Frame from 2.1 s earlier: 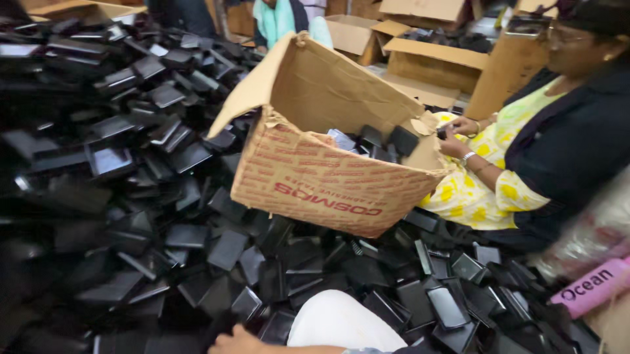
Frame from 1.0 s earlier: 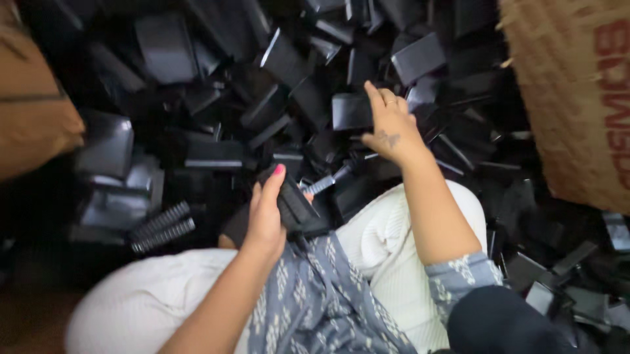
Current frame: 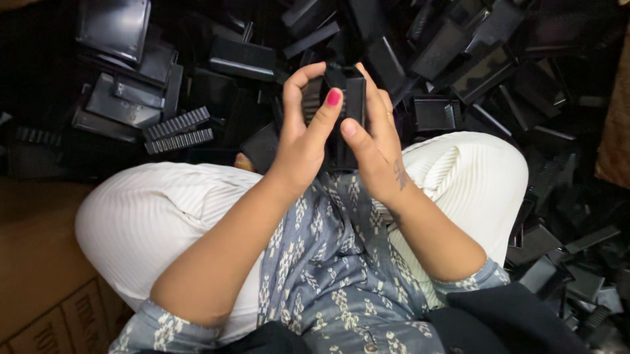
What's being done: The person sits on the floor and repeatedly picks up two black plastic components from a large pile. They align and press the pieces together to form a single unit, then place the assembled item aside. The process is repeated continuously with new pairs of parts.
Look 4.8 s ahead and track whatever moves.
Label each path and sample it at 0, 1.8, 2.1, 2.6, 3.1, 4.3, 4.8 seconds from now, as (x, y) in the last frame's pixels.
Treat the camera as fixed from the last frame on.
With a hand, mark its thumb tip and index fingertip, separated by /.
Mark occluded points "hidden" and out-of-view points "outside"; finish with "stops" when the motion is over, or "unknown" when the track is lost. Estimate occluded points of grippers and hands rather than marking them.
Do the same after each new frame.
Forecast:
black ribbed plastic tray: (312, 103) (319, 105) (314, 111) (317, 106) (319, 96) (339, 122) (353, 91)
black plastic cover: hidden (387, 78) (389, 60) (396, 65) (431, 77) (376, 96) (376, 102)
left hand: (336, 98)/(323, 69) (319, 71)/(301, 67) (310, 67)/(302, 64) (298, 73)/(319, 82) (309, 87)/(310, 63) (314, 93)/(343, 95) (336, 107)/(348, 82)
right hand: (349, 126)/(362, 73) (525, 26)/(556, 1) (392, 99)/(387, 89) (399, 102)/(400, 92) (427, 85)/(436, 83) (415, 84)/(422, 67) (398, 89)/(400, 68)

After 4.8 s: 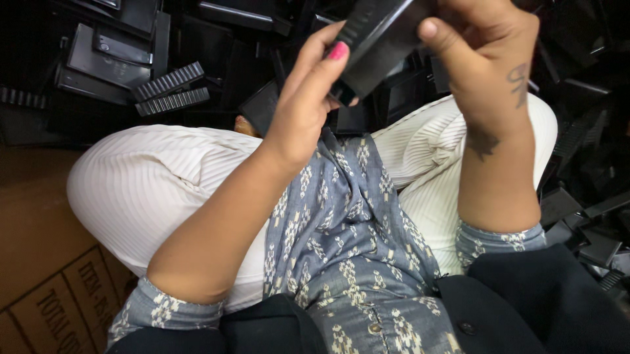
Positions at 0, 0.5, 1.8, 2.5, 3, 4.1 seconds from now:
black ribbed plastic tray: (362, 34) (352, 75) (313, 86) hidden hidden hidden
black plastic cover: (389, 44) (366, 82) (322, 99) hidden hidden hidden
left hand: (342, 53)/(355, 25) (380, 123)/(373, 37) (263, 6)/(303, 51) outside/(293, 20) (347, 77)/(331, 64) (283, 3)/(331, 9)
right hand: (415, 29)/(418, 2) (395, 77)/(404, 33) (315, 142)/(363, 132) unknown

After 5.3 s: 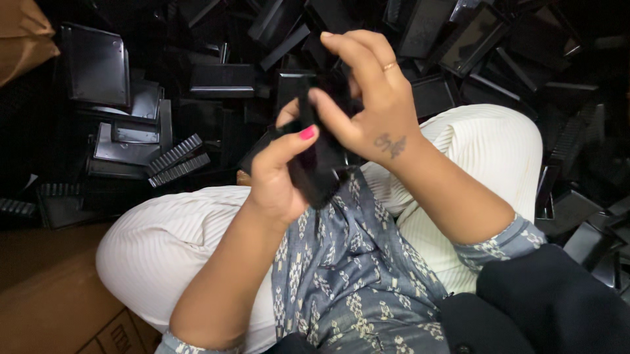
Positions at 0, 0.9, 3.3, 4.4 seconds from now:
black ribbed plastic tray: (310, 157) (292, 135) (298, 136) (294, 133)
black ribbed plastic tray: (333, 123) (312, 108) (297, 103) (294, 106)
left hand: (313, 134)/(316, 104) (277, 99)/(299, 92) (302, 91)/(272, 67) (287, 93)/(268, 55)
right hand: (323, 104)/(336, 54) (334, 93)/(343, 39) unknown

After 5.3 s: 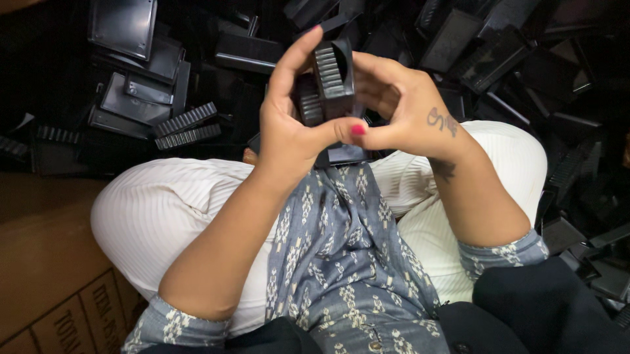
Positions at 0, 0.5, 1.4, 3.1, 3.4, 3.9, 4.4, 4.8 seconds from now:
black ribbed plastic tray: (310, 102) (317, 113) (308, 101) (335, 140) (323, 131) (313, 129) (313, 111) (334, 101)
black ribbed plastic tray: (330, 74) (346, 91) (376, 81) hidden hidden hidden hidden hidden
black plastic cover: (345, 79) (362, 91) (389, 75) hidden hidden hidden hidden hidden
black plastic cover: hidden hidden hidden hidden hidden (328, 96) (327, 115) (344, 96)
left hand: (366, 131)/(317, 40) (374, 150)/(334, 50) (363, 129)/(343, 57) (322, 74)/(344, 96) (295, 74)/(322, 94) (283, 73)/(308, 72) (329, 114)/(319, 79) (345, 103)/(333, 58)
right hand: (354, 135)/(343, 55) (355, 152)/(356, 59) (366, 120)/(363, 74) unknown

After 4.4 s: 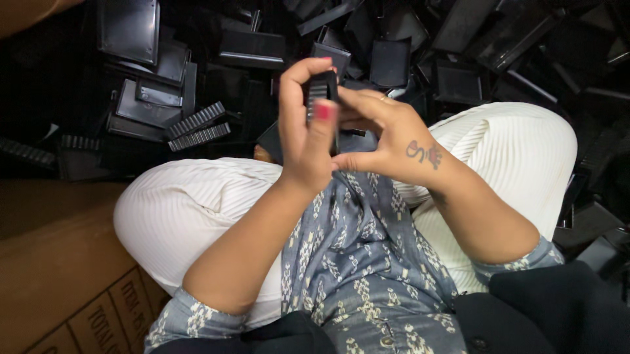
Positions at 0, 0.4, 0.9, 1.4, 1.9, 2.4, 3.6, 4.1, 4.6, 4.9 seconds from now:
black ribbed plastic tray: (318, 103) (339, 91) hidden hidden hidden hidden hidden hidden hidden hidden
black plastic cover: (333, 106) (350, 86) hidden hidden hidden hidden hidden hidden hidden hidden
black ribbed plastic tray: hidden hidden hidden (354, 104) (331, 81) (344, 77) (372, 106) hidden hidden hidden
black plastic cover: hidden hidden hidden hidden (409, 31) (370, 57) (385, 103) hidden hidden hidden
black ribbed plastic tray: hidden hidden hidden hidden (359, 136) (359, 136) (359, 136) (359, 136) (362, 131) (336, 82)
left hand: (333, 105)/(323, 70) (351, 93)/(336, 47) (374, 108)/(356, 67) (353, 123)/(367, 105) (306, 69)/(306, 54) (354, 90)/(331, 39) (377, 139)/(368, 67) (353, 130)/(346, 73) (345, 150)/(347, 112) (347, 100)/(313, 38)
right hand: (340, 166)/(341, 90) (369, 109)/(371, 55) unknown

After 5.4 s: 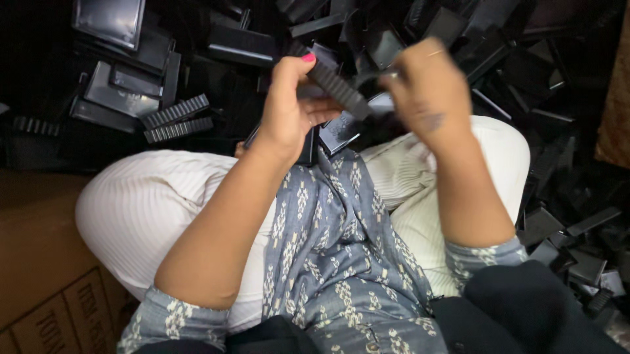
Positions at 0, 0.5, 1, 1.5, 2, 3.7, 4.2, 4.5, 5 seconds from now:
black ribbed plastic tray: (330, 82) (304, 113) (329, 114) (340, 116) (333, 105) hidden hidden hidden hidden
black plastic cover: (382, 87) (313, 103) (344, 112) (351, 112) (354, 101) hidden hidden hidden hidden
black ribbed plastic tray: (341, 132) (341, 132) (341, 132) (341, 132) (341, 132) (341, 132) (346, 126) (365, 120) (331, 95)
black plastic cover: hidden hidden hidden hidden hidden (398, 121) (375, 112) (402, 70) (342, 99)
left hand: (304, 58)/(324, 68) (292, 45)/(330, 72) (321, 71)/(347, 70) (340, 92)/(354, 75) (329, 71)/(355, 63) (335, 175)/(323, 142) (358, 155)/(339, 103) (364, 90)/(380, 90) (316, 73)/(336, 82)
right hand: (386, 84)/(397, 72) (326, 175)/(330, 95) (337, 168)/(349, 64) (330, 179)/(359, 57) (331, 179)/(375, 42) (459, 112)/outside (386, 129)/(375, 101) (395, 79)/(393, 57) (339, 114)/(355, 65)

